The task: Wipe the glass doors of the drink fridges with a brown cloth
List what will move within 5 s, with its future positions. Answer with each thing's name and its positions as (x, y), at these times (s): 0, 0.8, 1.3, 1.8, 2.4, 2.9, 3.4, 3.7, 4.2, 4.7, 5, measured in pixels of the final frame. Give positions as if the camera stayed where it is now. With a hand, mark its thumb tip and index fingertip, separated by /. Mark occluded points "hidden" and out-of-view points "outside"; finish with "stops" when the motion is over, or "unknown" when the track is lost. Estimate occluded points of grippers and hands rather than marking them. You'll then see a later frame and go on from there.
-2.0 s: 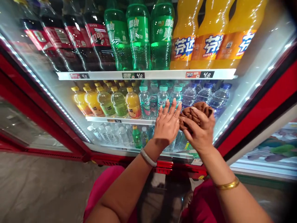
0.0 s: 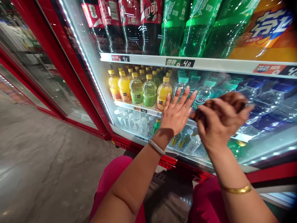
brown cloth: (222, 107) (199, 102) (186, 99) (175, 101) (170, 96) (174, 104) (176, 103) (174, 105) (152, 90) (146, 93) (166, 111)
left hand: (187, 110)/(195, 92) (206, 141)/(209, 113) (186, 108)/(193, 102) (180, 106)/(179, 101) (173, 102)/(178, 90) (179, 110)/(181, 103) (180, 110)/(184, 101) (179, 113)/(185, 105) (158, 99)/(162, 88) (154, 101)/(153, 91) (169, 116)/(173, 111)

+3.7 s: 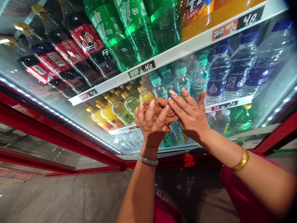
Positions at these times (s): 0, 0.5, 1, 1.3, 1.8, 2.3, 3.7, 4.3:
brown cloth: (159, 113) (130, 111) (126, 117) (156, 122) (142, 121) (159, 125) (129, 119) (148, 124)
left hand: (169, 117)/(169, 108) (141, 115)/(136, 105) (139, 119)/(131, 111) (162, 125)/(162, 119) (150, 123)/(145, 117) (167, 131)/(162, 121) (136, 123)/(126, 118) (142, 127)/(137, 121)
right hand: (177, 112)/(170, 99) (167, 113)/(158, 102) (166, 117)/(156, 108) (165, 119)/(157, 109) (167, 120)/(157, 110) (158, 119)/(149, 110) (153, 118)/(138, 113) (146, 122)/(134, 114)

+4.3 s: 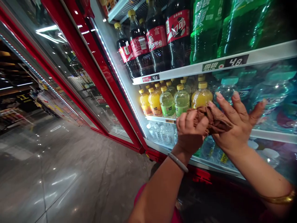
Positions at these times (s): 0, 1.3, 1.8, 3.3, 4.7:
brown cloth: (211, 120) (191, 123) (153, 109) (161, 116) (176, 125)
left hand: (197, 121)/(198, 113) (186, 125)/(181, 116) (156, 116)/(148, 103) (165, 121)/(161, 112) (180, 132)/(173, 121)

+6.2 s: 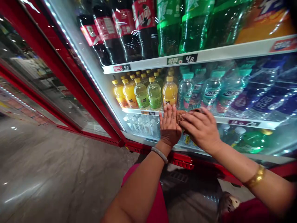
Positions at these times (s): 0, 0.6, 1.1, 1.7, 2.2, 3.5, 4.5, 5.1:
brown cloth: (189, 119) (229, 125) (268, 122) (267, 119) (280, 124) outside hidden hidden
left hand: (176, 123)/(174, 107) (207, 131)/(212, 116) (224, 131)/(235, 112) (230, 130)/(246, 112) (226, 131)/(247, 112) (262, 136)/(295, 116) unknown
right hand: (188, 124)/(183, 121) (223, 132)/(218, 128) (258, 130)/(258, 124) (250, 129)/(254, 123) (254, 129)/(264, 125) outside unknown

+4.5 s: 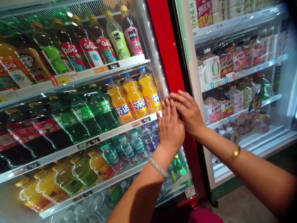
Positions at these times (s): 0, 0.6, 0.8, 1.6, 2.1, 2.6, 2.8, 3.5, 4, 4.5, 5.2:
brown cloth: (174, 102) (181, 110) (183, 126) (193, 166) (183, 148) (167, 141) (164, 112) (135, 142) (128, 153) (115, 158) (134, 154)
left hand: (175, 122)/(173, 103) (179, 132)/(176, 115) (178, 141)/(176, 125) (188, 181)/(187, 164) (174, 153)/(169, 139) (152, 146)/(147, 132) (143, 137)/(136, 122) (123, 146)/(114, 132) (108, 154)/(98, 140) (98, 161)/(85, 149) (119, 171)/(111, 161)
right hand: (175, 111)/(170, 102) (183, 117)/(179, 110) (180, 134)/(179, 128) (194, 173)/(188, 165) (181, 154)/(176, 147) (164, 144)/(160, 138) (158, 119)/(158, 108) (136, 148)/(127, 144) (128, 159)/(120, 157) (115, 164)/(105, 162) (133, 159)/(127, 153)

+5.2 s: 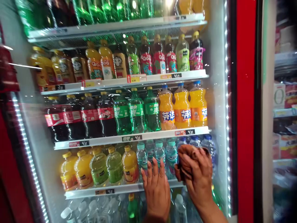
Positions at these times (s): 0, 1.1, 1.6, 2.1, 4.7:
brown cloth: (189, 161) (206, 169) (212, 166) (200, 165) (175, 177)
left hand: (162, 175)/(161, 161) (178, 181)/(177, 164) (178, 181)/(176, 165) (174, 185)/(175, 166) (163, 185)/(156, 167)
right hand: (185, 166)/(184, 157) (200, 172)/(201, 163) (206, 172)/(204, 167) (182, 173)/(185, 164) (168, 186)/(166, 181)

